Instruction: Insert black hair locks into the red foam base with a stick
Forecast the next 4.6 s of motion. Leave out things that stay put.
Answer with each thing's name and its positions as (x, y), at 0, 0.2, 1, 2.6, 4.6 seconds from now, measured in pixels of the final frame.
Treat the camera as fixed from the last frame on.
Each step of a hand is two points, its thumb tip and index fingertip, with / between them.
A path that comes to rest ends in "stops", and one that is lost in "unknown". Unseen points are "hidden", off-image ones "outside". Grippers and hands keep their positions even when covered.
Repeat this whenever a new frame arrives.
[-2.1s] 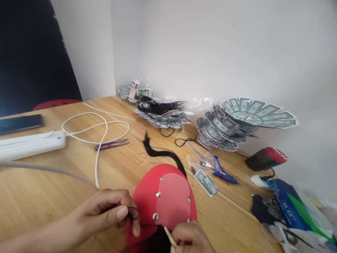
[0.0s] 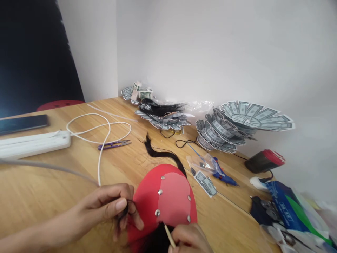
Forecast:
thin wooden stick: hidden hidden (199, 239) (165, 240) outside
small looped lock of black hair: (125, 209) (124, 201) (125, 179) (127, 182) (129, 180)
left hand: (127, 201)/(129, 220) (124, 189)/(132, 209) (122, 180)/(118, 202) (121, 184)/(117, 205) (123, 184)/(117, 206)

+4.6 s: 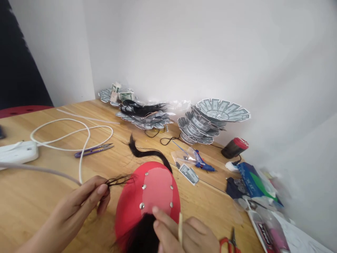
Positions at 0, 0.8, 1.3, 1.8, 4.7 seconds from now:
thin wooden stick: (181, 231) (175, 221) (175, 225) (197, 235) hidden
small looped lock of black hair: (112, 183) (113, 187) (112, 185) (114, 183) (158, 151)
red foam base: (148, 205) (148, 205) (148, 205) (146, 209) (148, 174)
left hand: (104, 187)/(101, 211) (104, 188)/(101, 212) (105, 186)/(100, 211) (113, 180)/(116, 181) (156, 152)/(158, 160)
right hand: (159, 231)/(152, 217) (147, 252)/(148, 246) outside/(146, 234) outside/(179, 188) unknown

